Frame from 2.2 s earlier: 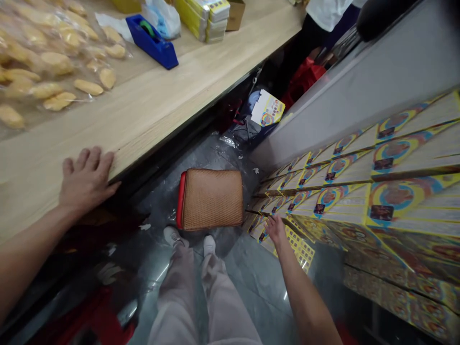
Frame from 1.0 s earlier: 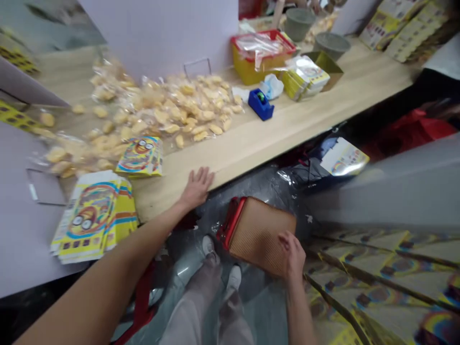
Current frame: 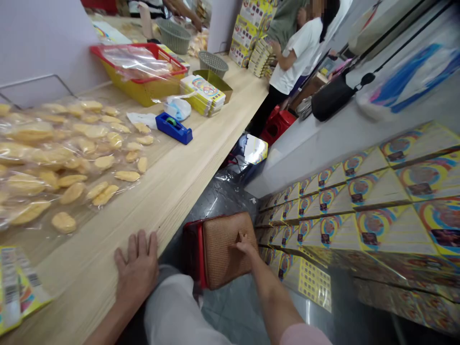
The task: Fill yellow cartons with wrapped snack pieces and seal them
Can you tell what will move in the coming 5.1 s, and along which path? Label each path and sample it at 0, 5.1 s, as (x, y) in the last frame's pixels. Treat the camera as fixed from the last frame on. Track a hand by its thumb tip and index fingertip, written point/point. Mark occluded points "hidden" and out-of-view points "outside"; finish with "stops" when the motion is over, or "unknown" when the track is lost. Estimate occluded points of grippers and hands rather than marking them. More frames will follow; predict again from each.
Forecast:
flat yellow cartoon-printed carton: (19, 287) (21, 305)
left hand: (157, 260)/(156, 232) (24, 329)/(31, 318)

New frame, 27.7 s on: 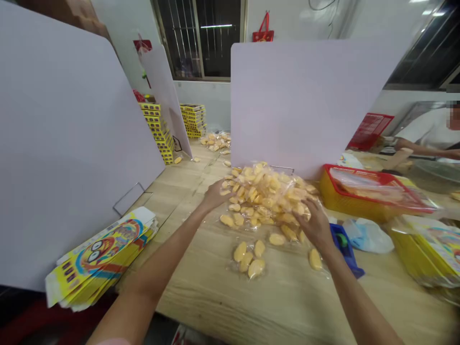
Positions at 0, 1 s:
left hand: (233, 194)/(225, 181) (198, 243)/(189, 221)

